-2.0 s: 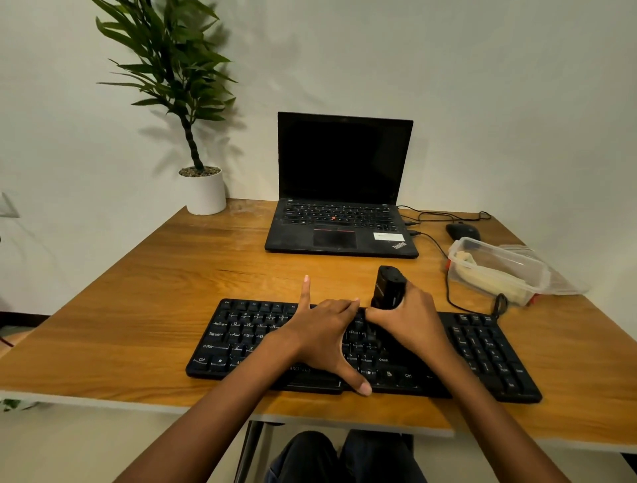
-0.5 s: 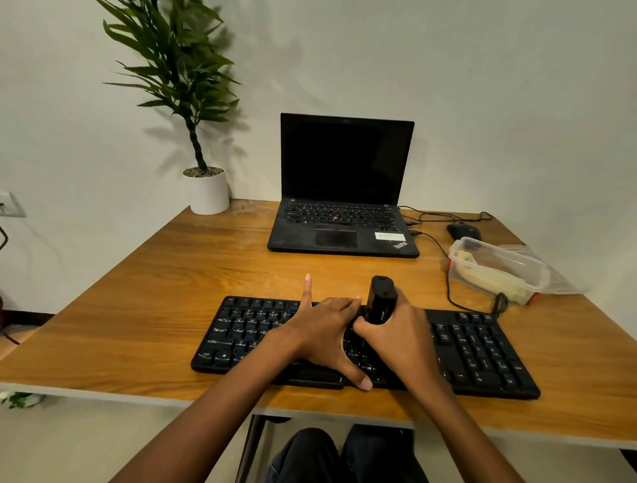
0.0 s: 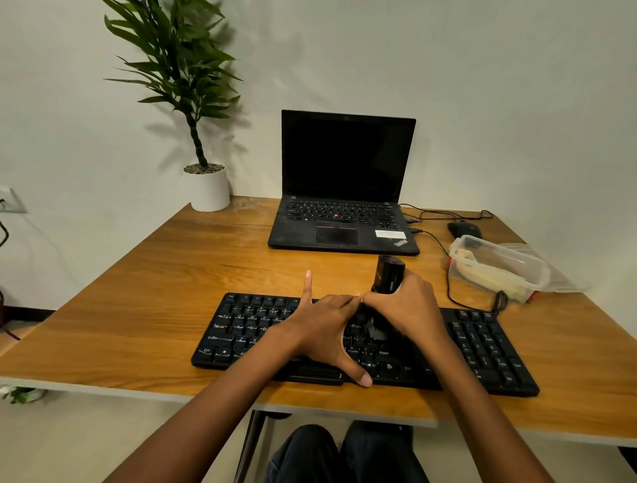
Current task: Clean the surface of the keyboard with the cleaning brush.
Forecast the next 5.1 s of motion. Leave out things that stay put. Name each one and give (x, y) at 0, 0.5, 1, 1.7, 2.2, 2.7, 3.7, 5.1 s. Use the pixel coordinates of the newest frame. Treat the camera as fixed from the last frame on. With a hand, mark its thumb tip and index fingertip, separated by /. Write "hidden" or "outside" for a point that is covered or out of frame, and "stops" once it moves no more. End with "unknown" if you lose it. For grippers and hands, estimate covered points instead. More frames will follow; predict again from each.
black cleaning brush: (384, 293) (382, 307) (389, 328) (383, 329) (388, 329) (406, 273) (370, 276) (376, 289)
left hand: (370, 377)/(365, 288) (369, 374)/(365, 286) (368, 375)/(364, 282) (363, 378)/(363, 277) (362, 377)/(361, 278) (344, 386)/(345, 279) (327, 382)/(339, 284) (327, 382)/(335, 287)
right hand: (360, 291)/(377, 285) (357, 312)/(374, 300) (365, 330)/(380, 322) (356, 338)/(369, 324) (362, 331)/(377, 320) (377, 268)/(393, 268) (350, 274)/(365, 266) (355, 287)/(369, 285)

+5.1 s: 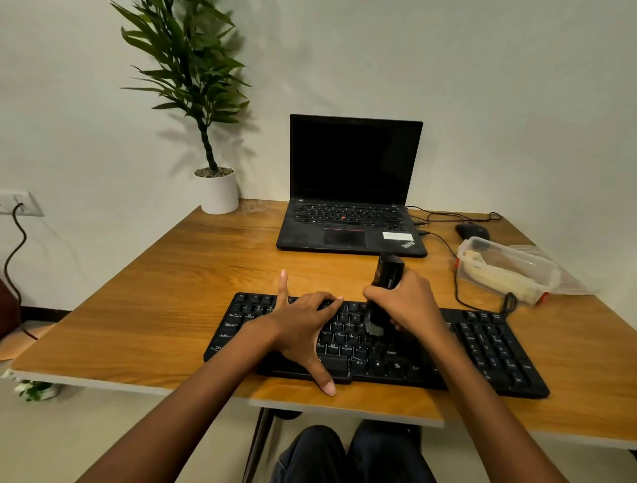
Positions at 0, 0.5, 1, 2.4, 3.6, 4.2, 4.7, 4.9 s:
black cleaning brush: (383, 290) (380, 291) (376, 301) (378, 319) (375, 318) (381, 315) (376, 319) (373, 322)
right hand: (363, 288)/(377, 286) (356, 297)/(372, 290) (352, 307)/(369, 300) (349, 321)/(371, 310) (351, 319)/(368, 307) (357, 320)/(373, 311) (352, 323)/(368, 318) (348, 323)/(364, 318)

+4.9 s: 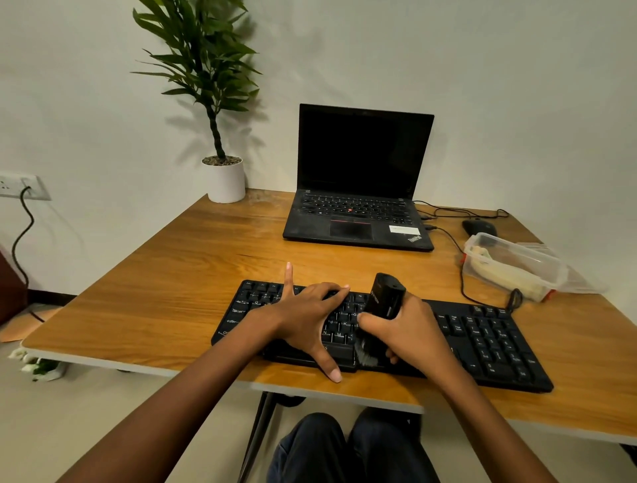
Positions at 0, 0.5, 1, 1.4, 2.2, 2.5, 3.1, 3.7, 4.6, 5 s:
black cleaning brush: (380, 313) (382, 310) (415, 272) (378, 267) (372, 270) (375, 269) (369, 277) stops
left hand: (340, 367)/(349, 277) (341, 368)/(350, 276) (338, 365)/(345, 272) (329, 360)/(339, 271) (330, 359)/(337, 272) stops
right hand: (356, 313)/(371, 308) (352, 314)/(376, 299) (392, 266)/(410, 260) (356, 268)/(373, 258) (352, 274)/(367, 264) (358, 263)/(373, 256) (350, 272)/(365, 273) (349, 269)/(363, 262) (346, 277)/(366, 265) (347, 283)/(361, 271)

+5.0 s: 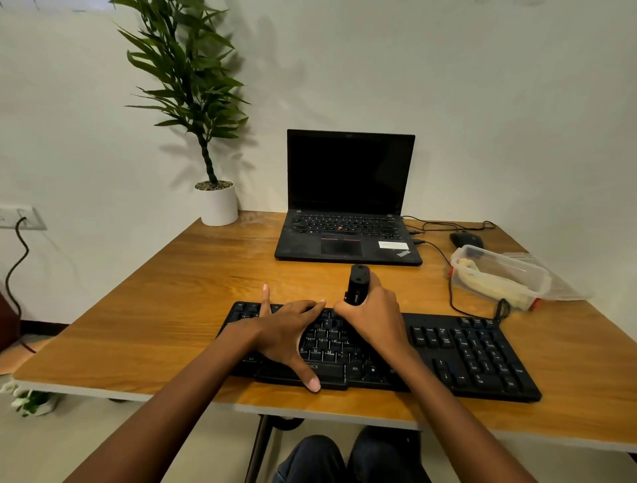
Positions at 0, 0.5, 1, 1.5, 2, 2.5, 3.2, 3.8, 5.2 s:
black cleaning brush: (355, 292) (355, 302) (362, 291) (357, 296) (356, 315) (360, 299) (356, 306) (355, 274) (335, 289)
left hand: (320, 378)/(324, 292) (320, 379)/(325, 292) (321, 376)/(324, 292) (320, 377)/(323, 290) (320, 378)/(323, 292) (321, 376)/(324, 291) (320, 376)/(324, 291) (282, 311)/(279, 279) (241, 298)/(257, 295)
right hand: (335, 300)/(350, 288) (334, 298)/(350, 293) (341, 288)/(356, 283) (335, 303)/(350, 295) (332, 317)/(348, 308) (335, 298)/(354, 293) (335, 302)/(351, 300) (336, 269)/(349, 264) (331, 308)/(333, 288)

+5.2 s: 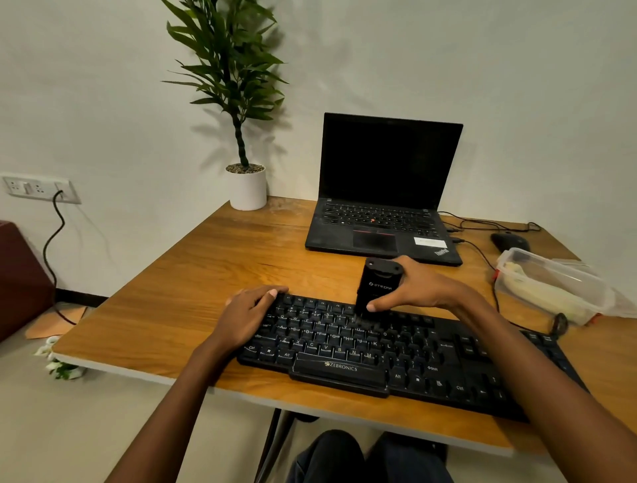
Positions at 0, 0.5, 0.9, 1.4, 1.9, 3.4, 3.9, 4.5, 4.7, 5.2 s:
black cleaning brush: (376, 287) (375, 282) (362, 285) (364, 283) (365, 287) (357, 284) (346, 285) (337, 283) stops
right hand: (370, 307)/(373, 285) (368, 304)/(370, 284) (356, 304)/(361, 278) (359, 303)/(359, 279) (362, 312)/(359, 294) (354, 305)/(354, 290) (344, 306)/(345, 289) (330, 302)/(335, 281) (332, 300)/(336, 278) (328, 302)/(335, 289)

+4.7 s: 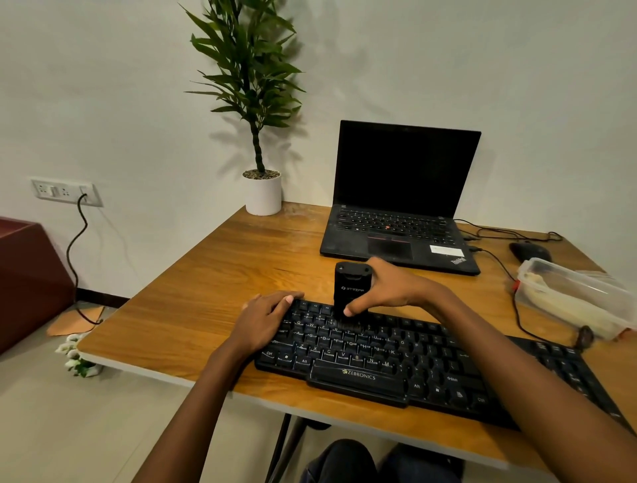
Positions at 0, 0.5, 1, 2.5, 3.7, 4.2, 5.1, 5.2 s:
black cleaning brush: (351, 291) (350, 289) (353, 289) (355, 292) (326, 285) (324, 290) (335, 286) (326, 278)
left hand: (289, 295)/(303, 291) (289, 295)/(303, 291) (289, 295)/(303, 291) (289, 294)/(303, 291) (290, 293)/(304, 290) (291, 292)/(303, 290) (293, 292)/(303, 288) (287, 295)/(293, 282)
right hand: (348, 308)/(353, 286) (344, 309)/(352, 297) (348, 308)/(352, 290) (347, 313)/(352, 295) (320, 304)/(324, 285) (321, 310)/(329, 293) (328, 307)/(331, 287) (321, 298)/(324, 283)

